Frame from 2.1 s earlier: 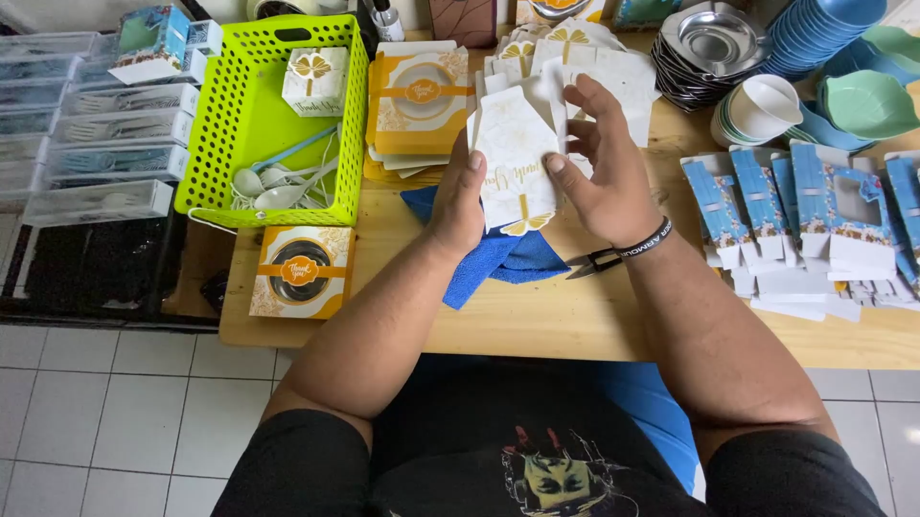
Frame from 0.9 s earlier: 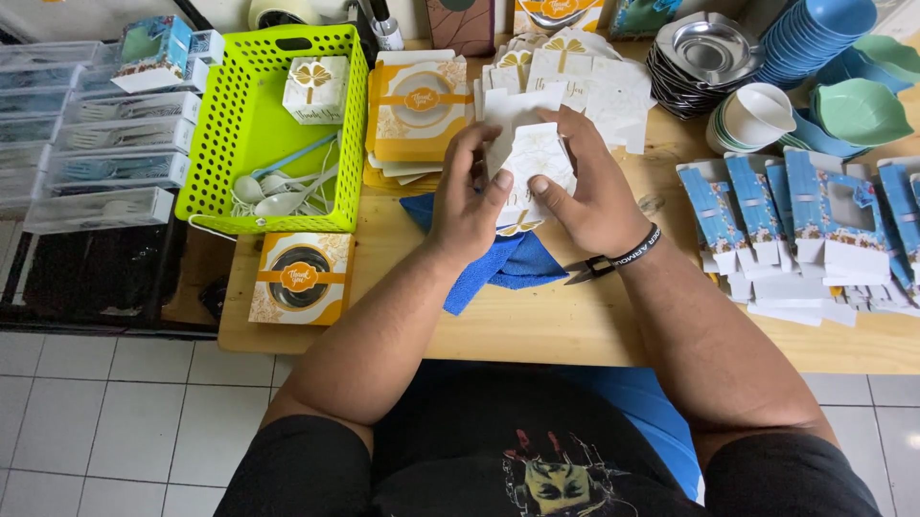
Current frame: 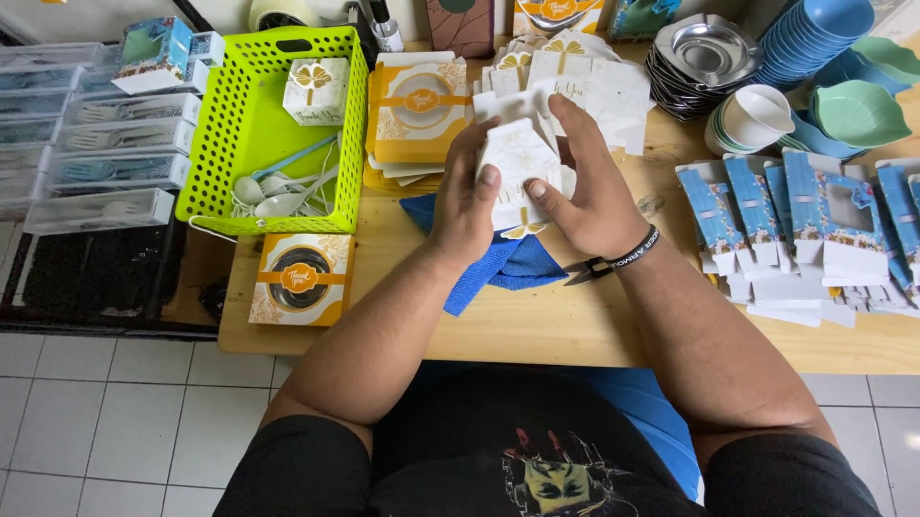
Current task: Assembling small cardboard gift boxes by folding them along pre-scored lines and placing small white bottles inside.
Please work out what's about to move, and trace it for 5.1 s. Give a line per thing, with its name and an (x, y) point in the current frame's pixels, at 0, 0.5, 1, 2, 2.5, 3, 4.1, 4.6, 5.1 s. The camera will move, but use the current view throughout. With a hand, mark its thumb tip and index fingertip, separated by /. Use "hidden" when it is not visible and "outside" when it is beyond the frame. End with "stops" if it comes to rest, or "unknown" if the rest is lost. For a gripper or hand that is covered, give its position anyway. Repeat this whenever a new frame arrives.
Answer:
left hand: (492, 167)/(494, 115) (482, 161)/(483, 108) (489, 166)/(485, 115) (490, 165)/(490, 127) (495, 167)/(492, 125) (506, 169)/(494, 128) (517, 173)/(504, 127) (510, 172)/(496, 130) (490, 162)/(475, 120)
right hand: (531, 177)/(550, 96) (519, 187)/(545, 102) (519, 185)/(545, 102) (526, 188)/(544, 110) (525, 189)/(543, 113) (525, 188)/(540, 112) (525, 188)/(539, 113) (528, 187)/(543, 110) (543, 175)/(555, 109)

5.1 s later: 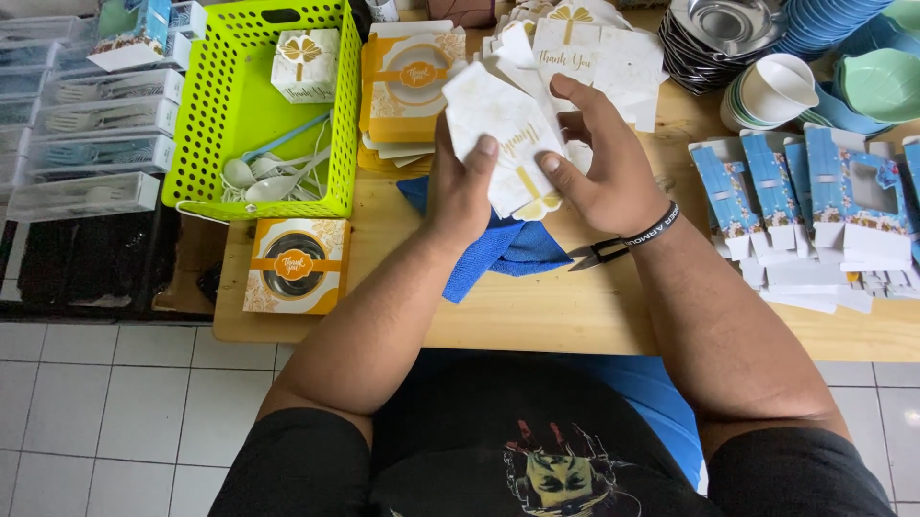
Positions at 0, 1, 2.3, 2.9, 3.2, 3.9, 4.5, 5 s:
white and gold Thank You gift box: (506, 129) (505, 132) (534, 143) (536, 144) (537, 148) stops
left hand: (490, 143)/(474, 97) (492, 144)/(478, 94) (520, 166)/(498, 100) (527, 168)/(506, 99) (533, 174)/(518, 108) (536, 175)/(525, 121) stops
right hand: (546, 155)/(560, 83) (564, 153)/(564, 83) (555, 145)/(558, 107) (551, 144)/(547, 121) (557, 153)/(542, 132) (553, 156)/(551, 100) (548, 156)/(541, 120) (545, 159)/(532, 121)

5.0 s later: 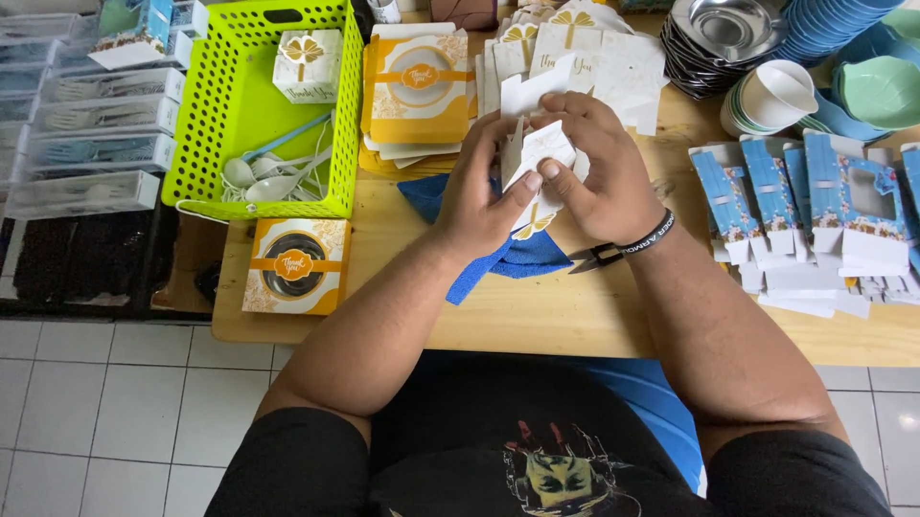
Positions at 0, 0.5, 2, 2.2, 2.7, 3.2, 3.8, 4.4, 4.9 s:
white and gold Thank You gift box: (540, 154) (541, 155) (540, 158) (540, 160) (541, 157) (547, 169) stops
left hand: (535, 172)/(523, 121) (538, 175)/(529, 125) (542, 177)/(533, 133) (543, 178)/(532, 135) (539, 177)/(527, 129) (544, 195)/(534, 131) (549, 200)/(542, 134) (545, 190)/(534, 131) (545, 187)/(536, 146)
right hand: (546, 161)/(534, 124) (552, 160)/(535, 126) (561, 146)/(536, 131) (563, 146)/(538, 131) (585, 128)/(551, 116) (598, 150)/(542, 145) (611, 148)/(569, 136) (611, 131)/(591, 117) (592, 132)/(580, 107)

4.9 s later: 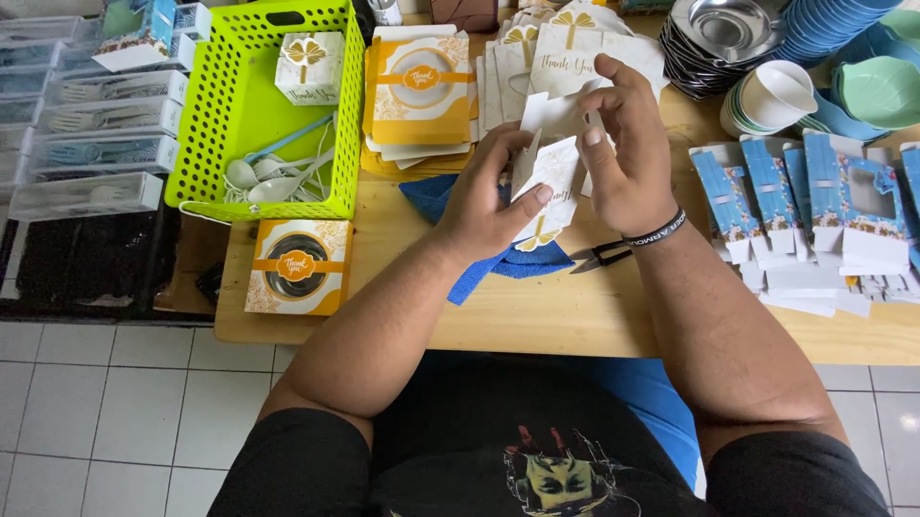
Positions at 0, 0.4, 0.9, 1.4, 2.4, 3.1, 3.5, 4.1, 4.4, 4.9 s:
left hand: (547, 187)/(538, 146) (547, 187)/(539, 144) (544, 180)/(536, 142) (546, 186)/(532, 141) (548, 187)/(533, 139) (545, 185)/(525, 136) (544, 184)/(521, 131) (546, 185)/(519, 134) (546, 184)/(519, 135) (549, 186)/(527, 142)
right hand: (593, 132)/(582, 107) (594, 134)/(579, 105) (568, 146)/(584, 69) (593, 139)/(584, 113) (592, 129)/(586, 79) (591, 129)/(574, 90) (592, 128)/(575, 95) (591, 126)/(575, 105) (586, 125)/(567, 104) (583, 127)/(570, 104)

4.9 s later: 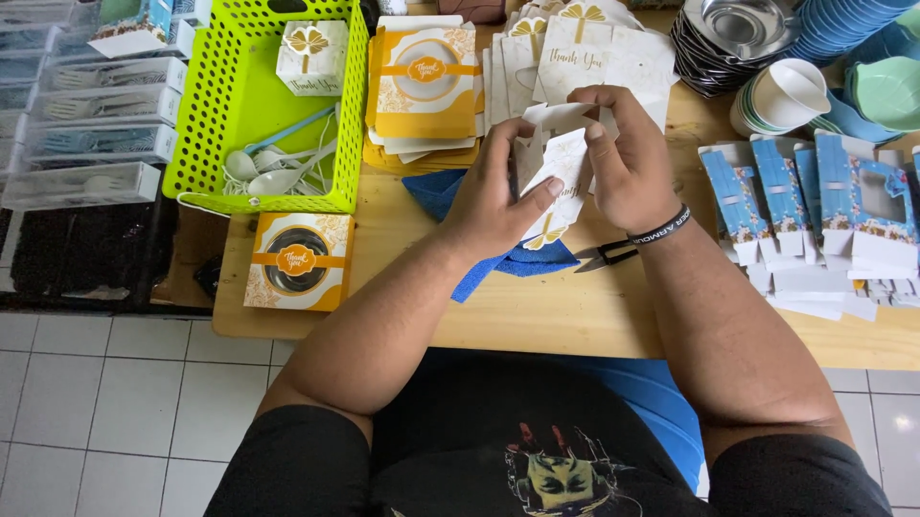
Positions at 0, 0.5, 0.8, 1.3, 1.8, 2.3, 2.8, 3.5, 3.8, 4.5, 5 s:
white and gold Thank You gift box: (553, 167) (554, 167) (554, 166) (552, 166) (556, 167) (557, 168) (553, 167) (541, 152) (543, 154) (558, 142) (561, 127)
left hand: (556, 184)/(534, 138) (555, 183)/(535, 138) (555, 184)/(534, 141) (556, 184)/(529, 121) (562, 187)/(551, 142) (565, 192)/(559, 144) (558, 186)/(538, 128) (535, 165)/(503, 105) (537, 171)/(495, 102) (538, 168)/(503, 94) (534, 163)/(503, 96)
right hand: (594, 124)/(580, 100) (593, 122)/(577, 99) (593, 122)/(576, 100) (593, 123)/(579, 98) (588, 123)/(576, 99) (587, 123)/(575, 101) (594, 123)/(575, 97) (552, 175)/(575, 74) (547, 172)/(554, 114) (577, 148)/(583, 81) (575, 151)/(599, 66)

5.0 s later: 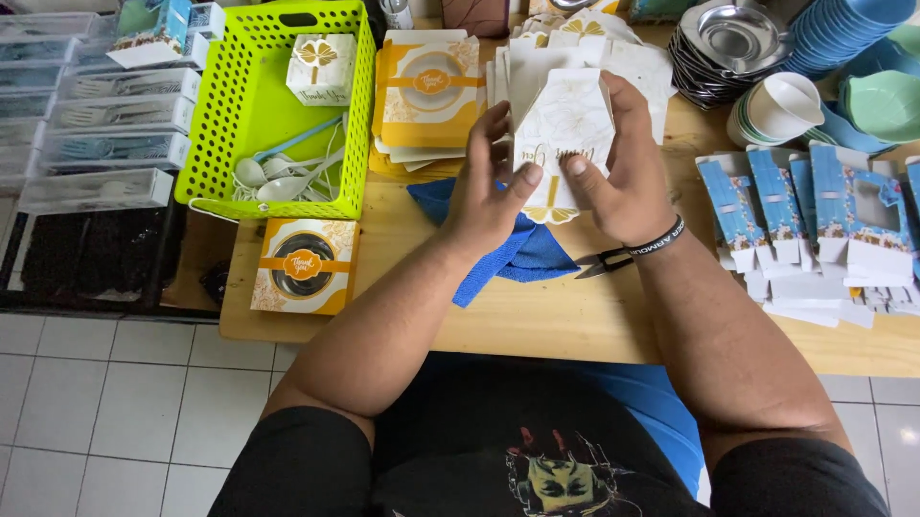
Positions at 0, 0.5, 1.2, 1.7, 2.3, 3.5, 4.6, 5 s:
white and gold Thank You gift box: (562, 138) (543, 117) (550, 135) (546, 146) (557, 125) (528, 121) (545, 146) (571, 165)
left hand: (535, 171)/(506, 107) (519, 164)/(492, 102) (528, 167)/(508, 101) (536, 176)/(513, 113) (557, 186)/(496, 99) (545, 176)/(475, 84) (567, 196)/(510, 114) (564, 225)/(545, 121)
right hand: (575, 161)/(598, 79) (555, 171)/(587, 77) (564, 183)/(599, 76) (555, 181)/(571, 105) (542, 173)/(594, 100) (537, 192)/(574, 97) (587, 136)/(572, 104) (639, 121)/(612, 121)

